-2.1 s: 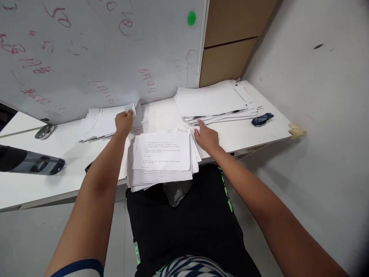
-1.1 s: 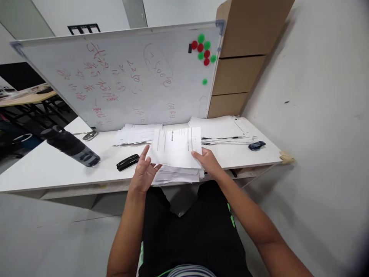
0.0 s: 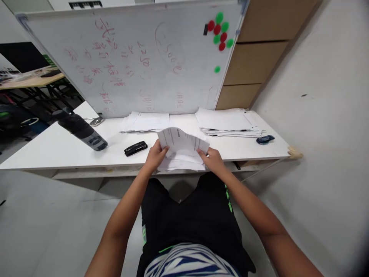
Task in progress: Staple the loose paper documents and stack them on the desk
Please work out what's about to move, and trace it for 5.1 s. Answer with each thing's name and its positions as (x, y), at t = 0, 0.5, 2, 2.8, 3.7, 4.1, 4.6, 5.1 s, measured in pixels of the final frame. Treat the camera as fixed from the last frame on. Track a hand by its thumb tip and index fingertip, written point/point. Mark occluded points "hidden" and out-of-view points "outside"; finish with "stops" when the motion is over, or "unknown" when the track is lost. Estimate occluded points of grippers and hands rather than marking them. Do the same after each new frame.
paper document with bold title: (183, 144) (188, 146) (159, 150) (159, 148) (157, 151) (174, 149) (185, 144) (185, 147)
left hand: (169, 148)/(166, 141) (147, 147)/(137, 135) (146, 134)/(144, 136) (149, 137)/(145, 137) (130, 143)/(135, 145) stops
right hand: (199, 149)/(199, 152) (202, 150)/(201, 151) (168, 145)/(167, 141) (170, 144)/(168, 138) (170, 144)/(168, 146) (188, 144)/(190, 148) (200, 145)/(199, 142) (220, 143)/(224, 138)

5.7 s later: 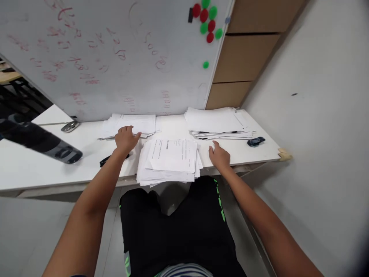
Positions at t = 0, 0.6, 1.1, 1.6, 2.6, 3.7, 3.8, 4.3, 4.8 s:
paper document with dense text: (135, 123) (134, 120) (132, 120) (131, 114) (165, 128) (177, 164) (176, 161) (161, 139) (164, 146)
left hand: (139, 133)/(133, 128) (140, 125)/(134, 130) (136, 129)/(129, 133) (133, 127)/(129, 132) (161, 132)/(157, 130) (148, 171)/(154, 163) (152, 173)/(157, 162) (144, 154)/(151, 146) (143, 164)/(142, 150)
right hand: (211, 146)/(214, 141) (211, 145)/(214, 140) (211, 145)/(214, 140) (211, 146)/(213, 141) (206, 145)/(211, 133) (205, 166)/(204, 165) (202, 164)/(205, 166) (194, 157)/(194, 145) (184, 161)/(182, 154)

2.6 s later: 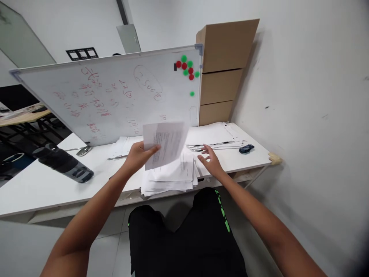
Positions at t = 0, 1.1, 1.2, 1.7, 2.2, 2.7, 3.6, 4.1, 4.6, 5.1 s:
paper document with dense text: (164, 144) (172, 171) (171, 169) (160, 153) (163, 159) (168, 167) (152, 164) (142, 169) (142, 169) (144, 170)
left hand: (160, 146)/(157, 146) (150, 172)/(155, 169) (153, 173)/(157, 168) (148, 161)/(153, 157) (147, 171)/(146, 162) (154, 171)/(154, 169) (126, 174)/(122, 170) (127, 175)/(124, 171) (123, 158)/(121, 164) (133, 161)/(127, 160)
right hand: (199, 155)/(203, 145) (191, 166)/(193, 168) (188, 165)/(194, 168) (185, 163)/(187, 155) (180, 168)/(179, 163) (181, 171)/(179, 167) (164, 163)/(162, 160) (151, 165)/(151, 163) stops

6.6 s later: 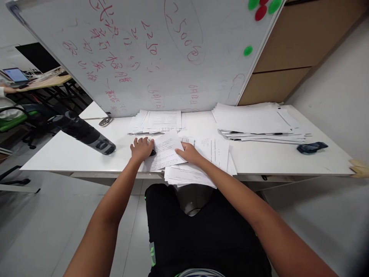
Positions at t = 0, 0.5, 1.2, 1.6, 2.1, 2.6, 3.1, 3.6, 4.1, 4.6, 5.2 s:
black stapler: (148, 152) (147, 152) (147, 154) (144, 155) (143, 156) (143, 155) (138, 155) stops
paper document with dense text: (165, 152) (165, 151) (166, 151) (163, 146) (199, 150) (199, 156) stops
paper document with table lines: (162, 122) (162, 122) (162, 122) (162, 122) (162, 122) (162, 122) (161, 122) (162, 124) (159, 110) (210, 143) (200, 146)
left hand: (152, 140)/(148, 138) (152, 139)/(148, 139) (150, 137)/(148, 139) (147, 158)/(144, 150) (149, 156)/(143, 151) (151, 155)/(143, 151) (147, 154)/(132, 147) (146, 153)/(133, 148) (146, 152)/(131, 147) (163, 151)/(149, 133) (183, 155)/(179, 143)
right hand: (176, 149)/(172, 147) (176, 150)/(173, 149) (176, 149)/(173, 149) (173, 146)/(170, 145) (216, 149)/(223, 146) (190, 131)/(191, 123) (166, 131)/(171, 122) (174, 129)/(173, 128) (172, 111)/(178, 114) (260, 131)/(257, 128) (223, 144)/(229, 126)

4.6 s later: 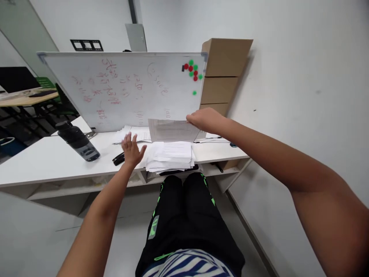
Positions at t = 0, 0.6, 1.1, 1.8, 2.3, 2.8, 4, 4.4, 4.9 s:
paper document with table lines: (173, 131) (171, 139) (171, 143) (172, 144) (173, 150) (171, 150) (170, 152) (170, 152) (174, 150)
left hand: (147, 145)/(137, 135) (160, 142)/(158, 139) (162, 146)/(160, 143) (160, 147)/(158, 145) (160, 152)/(160, 150) (158, 151)/(159, 149) (157, 153)/(158, 149) (156, 153)/(156, 151) (132, 153)/(126, 154)
right hand: (191, 121)/(192, 122) (182, 134)/(186, 127) (187, 141)/(188, 136) (189, 143)/(188, 144) (189, 149)/(189, 150) (189, 148)/(187, 149) (188, 150)/(186, 151) (188, 150)/(185, 151) (188, 150)/(187, 153)

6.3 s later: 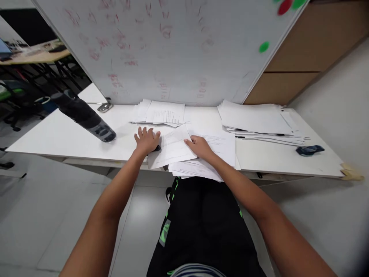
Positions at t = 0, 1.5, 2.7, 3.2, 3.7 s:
black stapler: (152, 147) (152, 151) (163, 137) stops
paper document with table lines: (172, 148) (189, 137) (200, 148) stops
left hand: (159, 133)/(153, 130) (144, 142)/(146, 148) (152, 132)/(150, 127) (179, 118)/(173, 114) (170, 119)/(166, 108)
right hand: (185, 140)/(195, 145) (207, 130)/(206, 135) (241, 143)/(242, 137) stops

